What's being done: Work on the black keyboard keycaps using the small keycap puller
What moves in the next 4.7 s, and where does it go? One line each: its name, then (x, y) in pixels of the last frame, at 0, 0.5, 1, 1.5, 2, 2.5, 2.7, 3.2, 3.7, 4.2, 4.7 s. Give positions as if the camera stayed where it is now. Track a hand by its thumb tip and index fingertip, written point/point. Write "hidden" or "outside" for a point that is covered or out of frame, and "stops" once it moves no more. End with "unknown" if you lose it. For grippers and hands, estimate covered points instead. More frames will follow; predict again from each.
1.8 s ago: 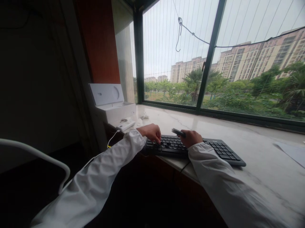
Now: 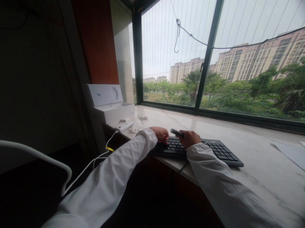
left hand: (169, 147)/(165, 141) (167, 143)/(170, 144) (166, 145)/(170, 144) (166, 145)/(170, 144) (165, 143)/(169, 145) (166, 144)/(169, 144) (166, 144)/(169, 143) (166, 146)/(170, 144) (165, 146)/(170, 144) (164, 148)/(167, 146) (165, 148)/(169, 147)

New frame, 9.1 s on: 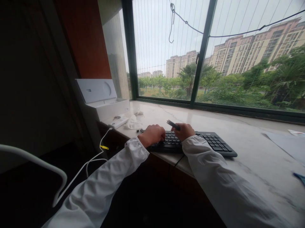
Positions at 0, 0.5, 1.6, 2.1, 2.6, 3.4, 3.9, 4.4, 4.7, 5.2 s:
small dark keycap puller: (173, 125) (173, 125) (174, 122) (172, 122) (169, 121) (176, 123) (176, 124) (176, 125) (173, 127) (173, 127)
black keycap: hidden hidden hidden (168, 128) (170, 129) (172, 132) (168, 133) (161, 141) hidden hidden
left hand: (162, 139)/(164, 138) (162, 138)/(164, 138) (163, 140)/(164, 138) (158, 133)/(159, 133) (151, 138)/(152, 137) (172, 135)/(169, 130) (169, 135)/(168, 131) (160, 143)/(163, 140) stops
right hand: (175, 129)/(172, 130) (174, 129)/(172, 130) (173, 128)/(178, 128) (171, 129)/(176, 127) (168, 126)/(171, 126) (171, 128)/(178, 134) (169, 131)/(171, 135) (169, 132)/(170, 135) (168, 135)/(170, 137) (168, 135)/(169, 136)

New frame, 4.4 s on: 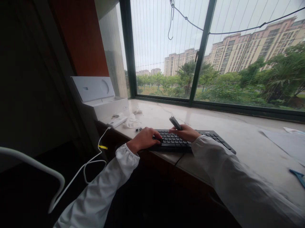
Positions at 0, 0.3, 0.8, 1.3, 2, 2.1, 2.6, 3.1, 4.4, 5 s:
left hand: (160, 143)/(162, 139) (161, 143)/(163, 140) (161, 142)/(162, 141) (161, 142)/(163, 139) (162, 142)/(163, 140) (162, 142)/(163, 140) (162, 143)/(162, 140) (162, 143)/(163, 140) (152, 139)/(154, 137) (152, 139)/(154, 137)

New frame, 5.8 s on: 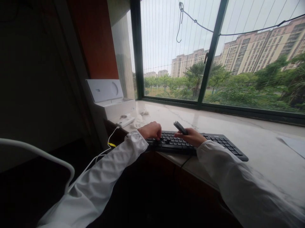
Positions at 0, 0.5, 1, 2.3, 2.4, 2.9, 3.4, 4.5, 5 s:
black keycap: hidden hidden (143, 130) (156, 134) (157, 134) (161, 135) hidden hidden hidden
left hand: (158, 140)/(160, 138) (157, 137)/(160, 138) (146, 127)/(147, 127) (158, 137)/(157, 132) (159, 137)/(157, 134) (163, 137)/(162, 134) (164, 138)/(163, 136) (163, 140)/(162, 136) (163, 140)/(161, 138)

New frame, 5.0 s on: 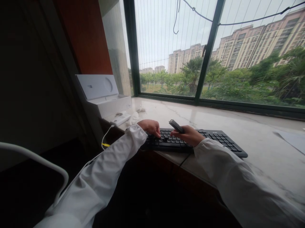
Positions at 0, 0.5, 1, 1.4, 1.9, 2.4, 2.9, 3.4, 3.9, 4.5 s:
small dark keycap puller: (176, 126) (176, 126) (177, 126) (176, 126) (176, 126) (176, 126) (176, 126) (176, 127) (172, 131) (168, 130)

